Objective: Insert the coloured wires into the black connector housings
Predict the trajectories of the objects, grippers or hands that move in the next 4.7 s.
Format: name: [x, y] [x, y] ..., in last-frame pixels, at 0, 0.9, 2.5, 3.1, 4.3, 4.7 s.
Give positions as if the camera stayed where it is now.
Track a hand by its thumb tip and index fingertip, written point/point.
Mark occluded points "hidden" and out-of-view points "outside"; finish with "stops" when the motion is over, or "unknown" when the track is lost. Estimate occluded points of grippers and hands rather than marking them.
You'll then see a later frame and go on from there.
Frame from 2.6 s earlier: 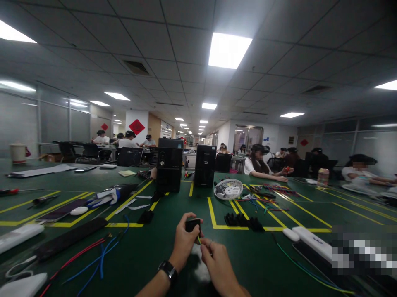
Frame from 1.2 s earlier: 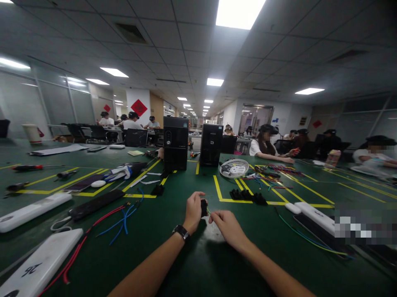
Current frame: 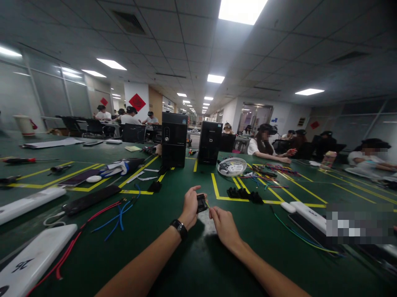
black connector housing: [202, 203] [181, 188] [170, 184] hidden [167, 187] [167, 187]
yellow wire: [208, 209] [207, 208] hidden [130, 225] stops
black connector housing: [233, 192] [233, 192] [233, 192] [233, 192] [215, 207] [217, 207]
green wire: [297, 235] [297, 235] [297, 235] [297, 235] [247, 223] [245, 221]
left hand: [198, 193]/[199, 186] [177, 180]/[177, 174] [167, 192]/[171, 183] [186, 188]/[187, 177] [225, 213]/[215, 201] [224, 212]/[216, 201]
right hand: [212, 208]/[210, 220] [212, 212]/[211, 223] [129, 226]/[128, 223] [236, 204]/[233, 204] [231, 210]/[229, 210] [230, 209]/[228, 214]

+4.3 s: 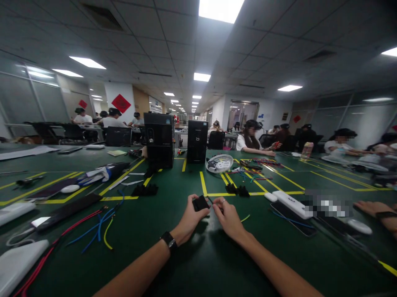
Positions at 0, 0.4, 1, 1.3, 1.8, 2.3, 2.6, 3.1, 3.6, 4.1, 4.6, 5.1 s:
black connector housing: [200, 204] [202, 204] [203, 203] [203, 203] [205, 204] [207, 205] [208, 206] [209, 205] [210, 208] [207, 207] [186, 201] [187, 203]
green wire: [228, 216] [225, 214] [227, 215] [226, 215] [229, 217] [229, 215] [229, 214] [231, 216] [234, 218] [229, 217] [207, 216] [207, 219]
left hand: [209, 209]/[200, 198] [208, 208]/[201, 198] [209, 208]/[202, 199] [209, 208]/[202, 199] [210, 209]/[204, 200] [210, 208]/[208, 204] [210, 211]/[211, 207] [209, 212]/[214, 207] [211, 216]/[216, 207] [201, 197]/[207, 195] [183, 191]/[187, 192] [182, 192]/[180, 190]
right hand: [215, 205]/[213, 205] [213, 205]/[213, 209] [214, 205]/[213, 209] [213, 205]/[213, 209] [213, 206]/[214, 210] [213, 201]/[216, 209] [214, 203]/[218, 211] [214, 203]/[215, 212] [215, 205]/[215, 216] [213, 203]/[213, 212] [197, 207]/[198, 219] [191, 214]/[191, 219]

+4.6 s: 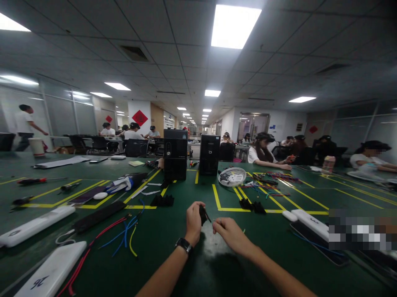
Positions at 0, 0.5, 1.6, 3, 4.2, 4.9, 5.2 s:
black connector housing: [203, 214] [203, 216] [199, 215] [184, 200] [179, 198] stops
green wire: [226, 231] [225, 235] [225, 230] [219, 242] [218, 247] [204, 238] [153, 232]
left hand: [200, 204]/[204, 205] [199, 205]/[196, 203] [196, 206]/[194, 200] [182, 206]/[183, 198] [179, 205]/[179, 198] [168, 188]/[171, 180] [164, 195]/[169, 184]
right hand: [214, 222]/[215, 234] [208, 228]/[207, 234] [216, 219]/[215, 230] [209, 241]/[207, 244] [207, 248]/[205, 252] [188, 230]/[188, 234] [133, 231]/[136, 222]

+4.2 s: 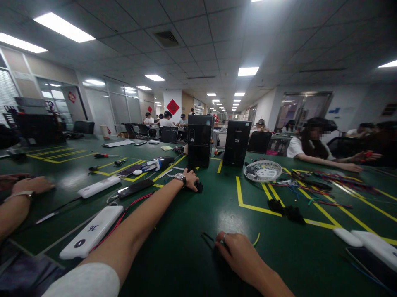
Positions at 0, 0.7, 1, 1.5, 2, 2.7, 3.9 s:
green wire: [233, 246] [218, 231] [170, 213] [168, 216] stops
black connector housing: [275, 206] [275, 206] [275, 206] [275, 206] [278, 208] [241, 215] [217, 208]
blue wire: [372, 276] [372, 276] [372, 276] [372, 276] [388, 278] [264, 218] [225, 225]
left hand: [197, 192]/[199, 185] [186, 175]/[190, 167] [181, 181]/[187, 171] [238, 204]/[239, 191] [274, 214]/[272, 205] [245, 222]/[239, 198] [224, 215]/[219, 202]
right hand: [220, 243]/[218, 246] [203, 219]/[202, 223] [153, 208]/[157, 201] [333, 258]/[323, 246] [345, 246]/[341, 249] [258, 213]/[258, 218] [226, 213]/[228, 219]

